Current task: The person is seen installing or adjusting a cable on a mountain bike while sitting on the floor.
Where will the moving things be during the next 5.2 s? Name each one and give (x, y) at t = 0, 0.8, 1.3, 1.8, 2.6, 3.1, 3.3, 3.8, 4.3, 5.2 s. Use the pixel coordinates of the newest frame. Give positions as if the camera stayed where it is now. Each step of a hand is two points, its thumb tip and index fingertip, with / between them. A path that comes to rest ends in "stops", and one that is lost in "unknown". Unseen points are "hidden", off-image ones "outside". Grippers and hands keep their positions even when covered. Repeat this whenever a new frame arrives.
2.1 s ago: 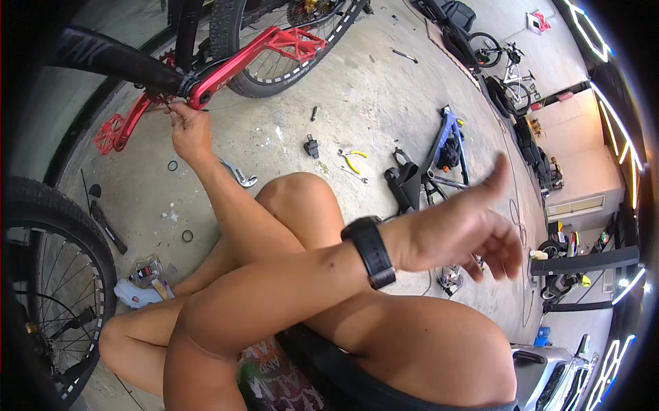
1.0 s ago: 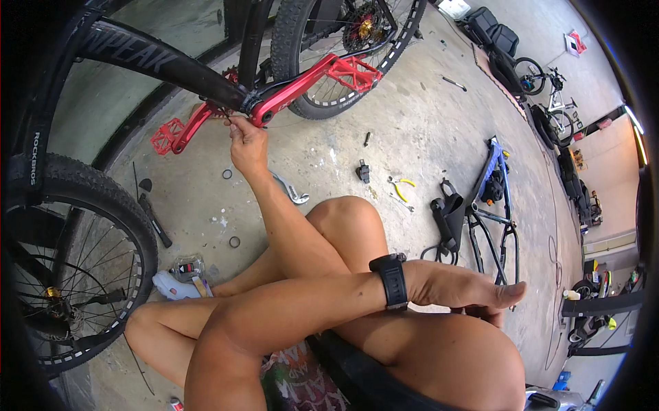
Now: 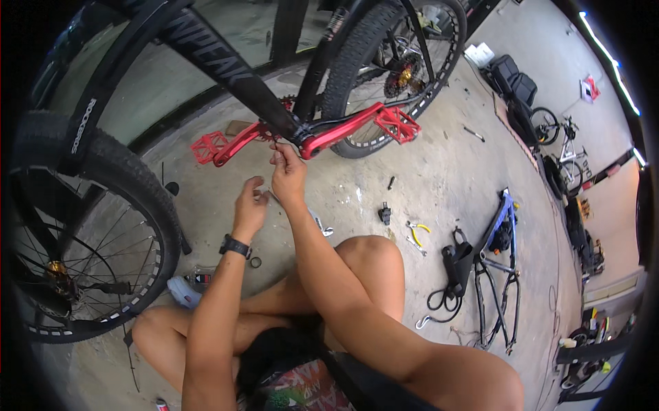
thin metal bike cable: (275, 143) (286, 151) (284, 167) (284, 167) (288, 171) (282, 168) (284, 161) (277, 161) (273, 170) (290, 160)
left hand: (260, 188)/(258, 180) (282, 175)/(286, 171) (275, 188)/(280, 186) (278, 187)/(279, 186) (287, 184)/(285, 184) (279, 179)/(276, 180) (286, 170)/(284, 170) (276, 169)/(272, 172) (270, 181)/(267, 182) (291, 169)/(289, 166)
right hand: (277, 153)/(273, 148) (283, 155)/(281, 152) (282, 157)/(278, 155) (284, 155)/(281, 152) (287, 155)/(281, 155) (285, 152)/(281, 151) (286, 140)/(282, 136) (281, 149)/(277, 148) (278, 159)/(273, 157) (291, 145)/(289, 144)

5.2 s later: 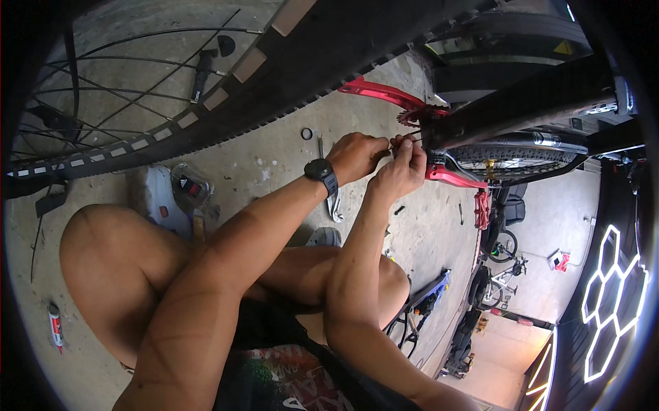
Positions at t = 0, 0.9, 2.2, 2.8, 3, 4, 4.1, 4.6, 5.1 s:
thin metal bike cable: (392, 148) (368, 149) (396, 153) (361, 150) (363, 150) (381, 153) (380, 152) (385, 146) (378, 145)
left hand: (382, 154)/(382, 150) (328, 175)/(330, 172) (379, 163)/(386, 161) (336, 156)/(333, 156) (337, 156)/(334, 156) (360, 158)/(366, 159) (360, 156)/(365, 158) (367, 151)/(370, 150) (361, 148)/(363, 147)
right hand: (410, 142)/(408, 137) (357, 154)/(354, 156) (406, 151)/(408, 144) (389, 139)/(384, 140) (390, 141)/(387, 139) (399, 147)/(401, 138) (398, 145)/(401, 137) (411, 136)/(414, 130) (403, 139)/(403, 134)

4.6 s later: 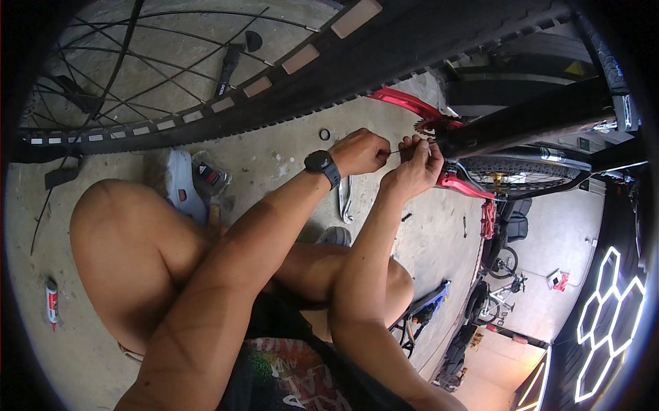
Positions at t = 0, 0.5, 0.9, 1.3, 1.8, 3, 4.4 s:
thin metal bike cable: (399, 151) (393, 150) (371, 148) (367, 146) (397, 144) (384, 157) (388, 160)
left hand: (381, 155)/(385, 154) (376, 152)/(378, 151) (354, 150)/(354, 148) (349, 147)/(349, 145) (385, 149)/(383, 146) (339, 174)/(341, 175) (372, 167)/(374, 166)
right hand: (425, 143)/(428, 138) (417, 146)/(417, 141) (392, 143)/(391, 141) (388, 146)/(386, 141) (424, 140)/(421, 131) (370, 160)/(367, 159) (406, 152)/(404, 149)

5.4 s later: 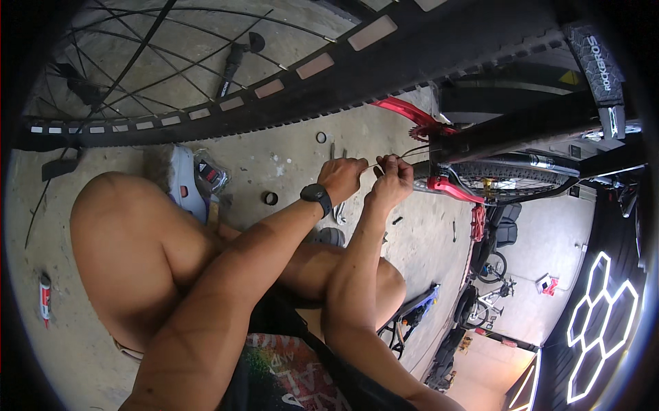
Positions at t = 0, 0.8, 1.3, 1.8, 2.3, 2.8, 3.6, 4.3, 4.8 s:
thin metal bike cable: (376, 165) (393, 151) (406, 152) (392, 154) (379, 149) (377, 151) (398, 158) (363, 163) (395, 159)
left hand: (358, 170)/(362, 168) (378, 154)/(378, 154) (386, 157)/(395, 153) (378, 156)/(379, 151) (364, 153)/(367, 150) (367, 155)/(368, 153) (384, 164)/(385, 162) (345, 169)/(347, 167) (375, 166)/(383, 161)
right hand: (393, 156)/(392, 160) (413, 150)/(411, 148) (416, 150)/(418, 149) (406, 149)/(407, 153) (395, 146)/(394, 143) (399, 148)/(400, 148) (422, 153)/(420, 153) (373, 158)/(375, 162) (412, 154)/(410, 153)

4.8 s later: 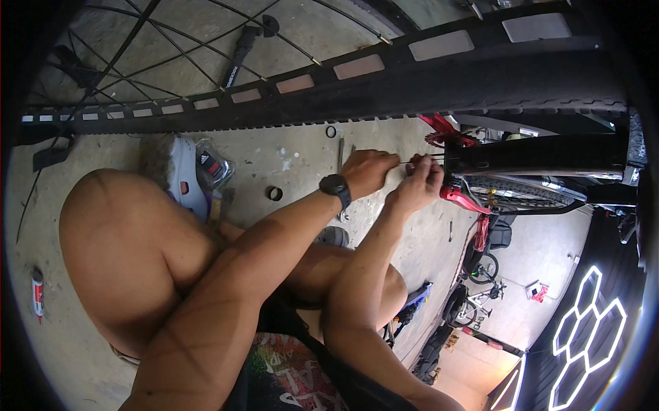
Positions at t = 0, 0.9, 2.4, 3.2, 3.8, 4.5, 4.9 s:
thin metal bike cable: (408, 162) (391, 167) (414, 158) (426, 153) (425, 156) (381, 154) (387, 143)
left hand: (387, 168)/(395, 163) (357, 172)/(360, 170) (395, 162)/(398, 159) (411, 156)/(414, 151) (411, 162)/(409, 159) (337, 171)/(341, 170) (331, 176)/(332, 175)
right hand: (426, 159)/(424, 158) (381, 168)/(384, 169) (417, 158)/(415, 153) (425, 153)/(423, 145) (424, 158)/(424, 153) (352, 166)/(352, 169) (360, 156)/(353, 158)

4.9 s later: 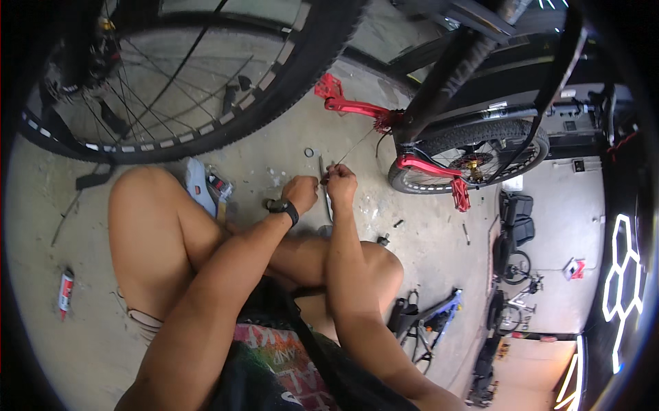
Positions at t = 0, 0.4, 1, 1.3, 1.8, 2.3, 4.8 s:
thin metal bike cable: (350, 150) (334, 155) (324, 147) (324, 146) (328, 139) (326, 138) (335, 147)
left hand: (312, 188)/(314, 187) (296, 185)/(293, 178) unknown
right hand: (332, 167)/(328, 170) (321, 168)/(317, 171) (312, 160)/(307, 163) (309, 157)/(304, 160) (309, 155)/(304, 156) (306, 156)/(302, 156) (318, 164)/(316, 160)

